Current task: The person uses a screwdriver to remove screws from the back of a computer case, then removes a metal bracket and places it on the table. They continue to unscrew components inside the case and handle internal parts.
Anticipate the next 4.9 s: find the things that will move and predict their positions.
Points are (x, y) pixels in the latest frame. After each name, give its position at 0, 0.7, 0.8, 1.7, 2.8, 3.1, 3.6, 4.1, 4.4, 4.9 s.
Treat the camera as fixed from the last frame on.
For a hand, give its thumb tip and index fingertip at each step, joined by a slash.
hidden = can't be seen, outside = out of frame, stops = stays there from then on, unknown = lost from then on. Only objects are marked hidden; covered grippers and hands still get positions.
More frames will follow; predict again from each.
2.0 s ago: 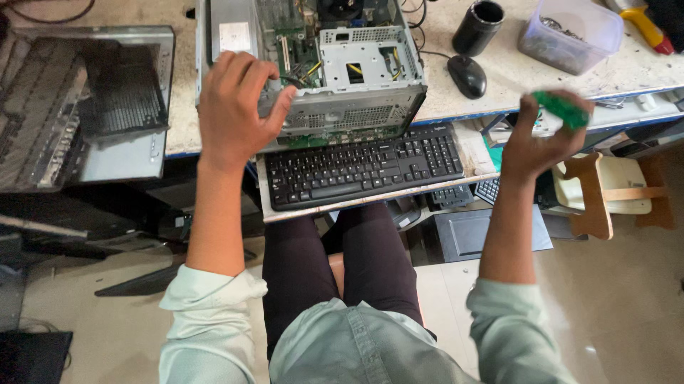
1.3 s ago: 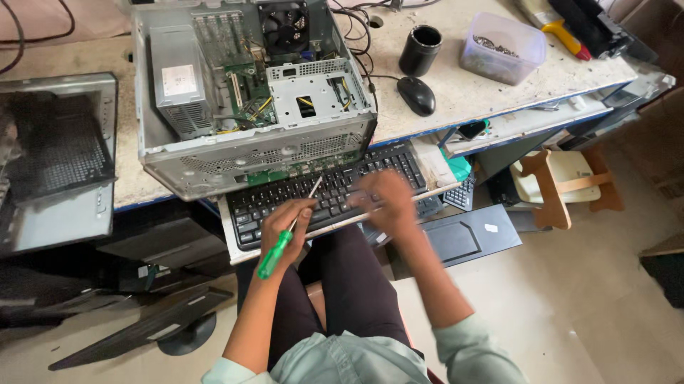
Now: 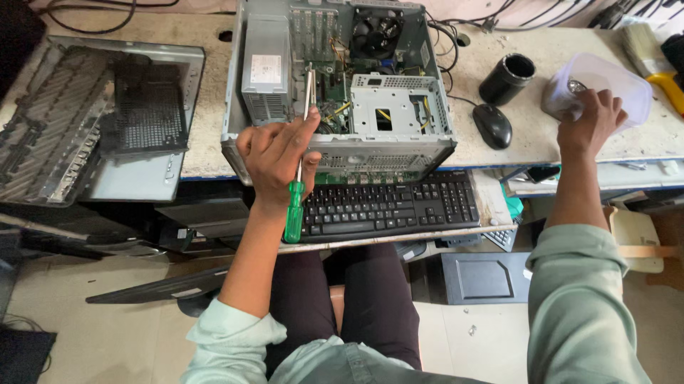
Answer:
translucent plastic tub of screws: (596, 94) (506, 207) (480, 211) (485, 199) (567, 152) (566, 131) stops
left hand: (320, 149)/(317, 111) (319, 156)/(318, 117) (318, 157)/(317, 119) (317, 154)/(318, 118) (312, 154)/(315, 120) stops
right hand: (568, 120)/(575, 103) (488, 242)/(489, 237) (469, 249)/(463, 243) (442, 236)/(460, 220) (528, 178)/(546, 167) (528, 158)/(552, 153) (422, 195)/(420, 190) (422, 196)/(418, 189) (424, 195)/(419, 191) (427, 200)/(416, 189)

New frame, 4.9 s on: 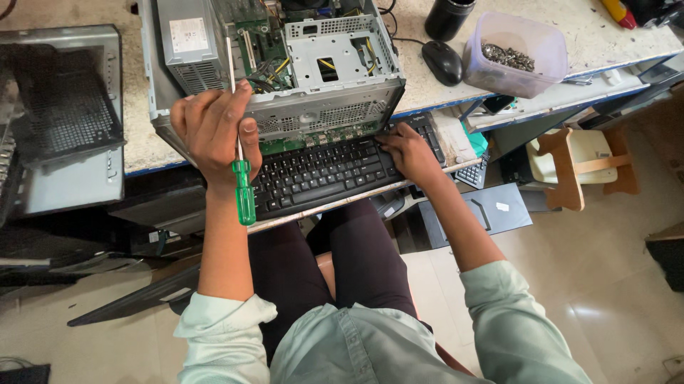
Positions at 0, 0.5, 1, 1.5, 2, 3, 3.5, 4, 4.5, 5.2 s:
green-handled screwdriver: (238, 149) (240, 151) (240, 151) (239, 150) (215, 168) (317, 231) (319, 210) (359, 215) (349, 212) (354, 211)
open metal computer case: (270, 57) (270, 57) (270, 57) (270, 57) (287, 63) stops
left hand: (250, 119)/(248, 82) (251, 120)/(250, 85) (251, 120)/(249, 84) (250, 120)/(249, 86) (222, 138)/(219, 95) (329, 197)/(326, 187) (312, 189)/(317, 177) (286, 186)/(287, 176) (283, 181)/(281, 170) (281, 187)/(282, 177)
right hand: (391, 149)/(378, 139) (386, 149)/(382, 144) (384, 148)/(382, 142) (382, 152)/(378, 147) (386, 148)/(384, 146) (357, 155)/(361, 153) (330, 182)/(321, 178) (370, 232)/(364, 220) (358, 227)/(358, 209) (364, 226)/(363, 208)

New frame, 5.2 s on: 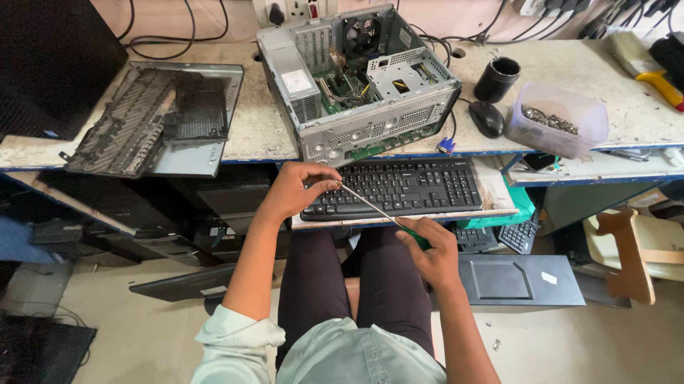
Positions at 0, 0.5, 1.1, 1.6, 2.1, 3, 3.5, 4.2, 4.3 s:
green-handled screwdriver: (391, 219) (386, 222) (403, 209) (406, 215) (398, 212) (388, 216) stops
left hand: (335, 186)/(337, 180) (343, 175)/(347, 168) (351, 129)/(350, 127) (353, 119)/(345, 129) (363, 111)/(356, 128) (374, 97)/(365, 124) (370, 101)/(364, 119) stops

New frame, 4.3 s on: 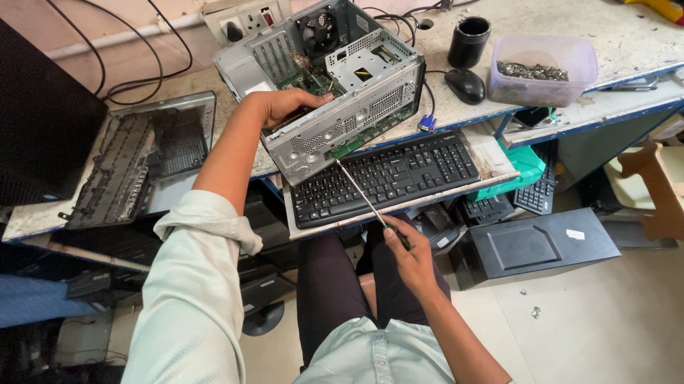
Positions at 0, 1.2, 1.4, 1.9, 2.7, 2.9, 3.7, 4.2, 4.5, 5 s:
green-handled screwdriver: (376, 213) (375, 213) (375, 213) (375, 212) (371, 211) (363, 211) (357, 204) (354, 203) stops
left hand: (330, 99)/(332, 120) (318, 96)/(320, 107) (326, 89)/(332, 109) (326, 94)/(333, 110) stops
right hand: (386, 231)/(381, 217) (385, 231)/(381, 218) (385, 231)/(381, 218) (385, 231)/(381, 218) (379, 228)/(376, 214) (368, 224)/(366, 211) (362, 218)/(361, 205) (356, 221)/(367, 206) (357, 216)/(364, 213) (352, 216)/(363, 208)

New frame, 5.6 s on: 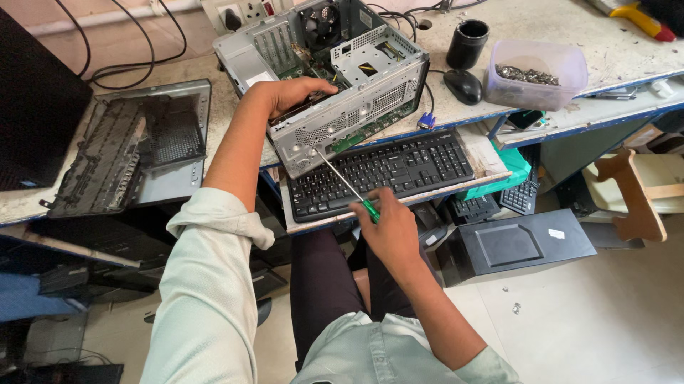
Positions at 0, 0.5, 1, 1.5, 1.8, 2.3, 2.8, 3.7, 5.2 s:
green-handled screwdriver: (355, 192) (353, 192) (353, 191) (354, 192) (354, 192) (354, 193) (348, 191) (343, 194) (542, 70)
left hand: (334, 89)/(336, 106) (335, 91)/(335, 108) (333, 91)/(334, 105) (334, 90)/(337, 104) (334, 91)/(336, 106) (335, 90)/(338, 104) (337, 90)/(338, 110) (336, 90)/(337, 107) (316, 180)/(310, 185)
right hand: (355, 204)/(371, 203) (356, 203)/(372, 202) (358, 201)/(370, 206) (354, 206)/(372, 201) (356, 203)/(373, 201) (354, 204)/(371, 200) (353, 206)/(360, 198) (346, 208)/(343, 205) (516, 105)/(546, 72)

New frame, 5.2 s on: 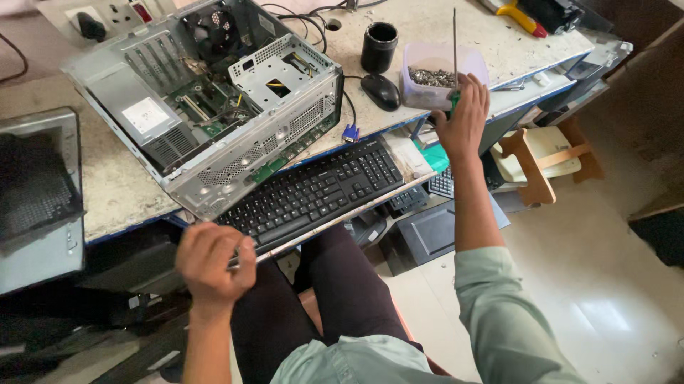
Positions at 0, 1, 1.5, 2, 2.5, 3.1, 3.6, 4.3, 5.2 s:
green-handled screwdriver: (455, 77) (329, 230) (405, 140) (364, 138) (358, 139) stops
translucent plastic tub of screws: (442, 75) (295, 197) (280, 187) (287, 183) (301, 187) (302, 187) (301, 189) stops
left hand: (245, 234)/(239, 239) (302, 253)/(246, 208) (299, 254)/(252, 204) (294, 248)/(250, 202) (305, 210)/(311, 193) (312, 226)/(321, 216) (296, 207)/(294, 189) (352, 221)/(331, 204) (277, 218)/(277, 199)
right hand: (436, 111)/(459, 79) (334, 236)/(333, 232) (367, 161)/(385, 169) (341, 167)/(355, 169) (343, 173)/(353, 170) stops

